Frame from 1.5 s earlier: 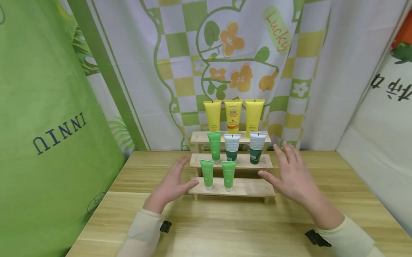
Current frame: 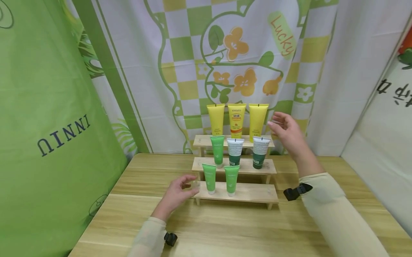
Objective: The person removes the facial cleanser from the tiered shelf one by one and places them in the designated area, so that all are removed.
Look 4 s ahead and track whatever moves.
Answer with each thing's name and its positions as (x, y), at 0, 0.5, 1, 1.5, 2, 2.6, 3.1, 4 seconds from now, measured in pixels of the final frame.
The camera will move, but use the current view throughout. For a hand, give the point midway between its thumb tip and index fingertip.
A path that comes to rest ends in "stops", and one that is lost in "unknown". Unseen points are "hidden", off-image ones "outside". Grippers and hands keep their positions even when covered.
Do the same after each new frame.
plain yellow cleanser tube: (257, 121) (257, 121) (257, 122) (258, 122) (263, 121) (282, 127) (299, 136) (319, 147)
right hand: (273, 118) (264, 116) (262, 115) (262, 115) (269, 115) (287, 120) (305, 128) (327, 138)

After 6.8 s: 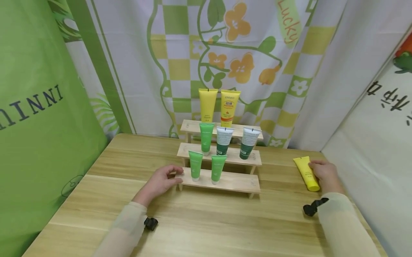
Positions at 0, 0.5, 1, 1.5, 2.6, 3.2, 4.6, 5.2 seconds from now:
right hand: (313, 162) (315, 164) (316, 156) (303, 141) (267, 112) (249, 107) (234, 104) (235, 104)

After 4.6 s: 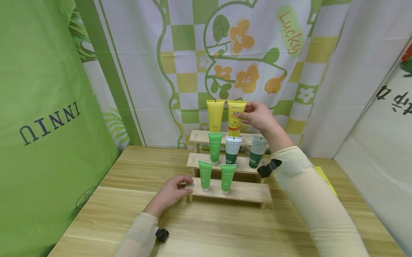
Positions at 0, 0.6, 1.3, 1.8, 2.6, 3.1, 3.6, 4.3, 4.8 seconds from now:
yellow cleanser tube with orange label: (236, 118) (236, 118) (235, 118) (238, 118) (244, 116) (248, 117) (253, 117) (259, 118) (263, 118)
right hand: (241, 113) (242, 112) (241, 112) (243, 111) (250, 109) (254, 109) (260, 110) (265, 110) (269, 111)

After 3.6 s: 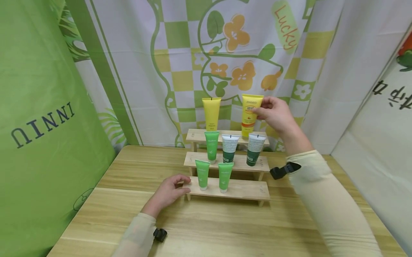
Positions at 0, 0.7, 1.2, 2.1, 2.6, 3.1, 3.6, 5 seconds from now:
yellow cleanser tube with orange label: (250, 115) (256, 116) (259, 115) (264, 117) (270, 116) (278, 117) (285, 120) (289, 135)
right hand: (256, 107) (262, 108) (266, 108) (272, 109) (278, 108) (285, 109) (293, 113) (296, 126)

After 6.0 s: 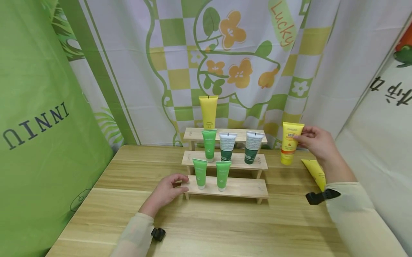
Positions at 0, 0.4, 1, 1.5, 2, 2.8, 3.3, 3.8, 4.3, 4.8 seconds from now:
yellow cleanser tube with orange label: (290, 143) (291, 148) (291, 152) (292, 155) (292, 159) (291, 162) (293, 162) (292, 164) (292, 165) (296, 170)
right hand: (296, 133) (297, 137) (296, 142) (296, 145) (296, 148) (295, 152) (295, 152) (294, 154) (294, 155) (297, 156)

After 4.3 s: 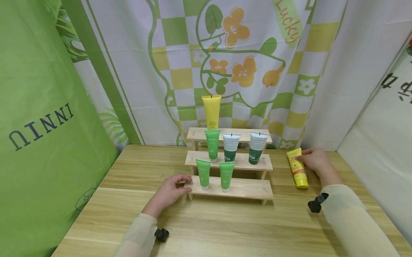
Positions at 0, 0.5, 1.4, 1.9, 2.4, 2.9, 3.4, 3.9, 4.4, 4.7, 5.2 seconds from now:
right hand: (301, 156) (303, 157) (298, 144) (291, 131) (282, 126) (269, 118) (259, 115) (249, 114) (240, 110) (234, 109) (225, 107)

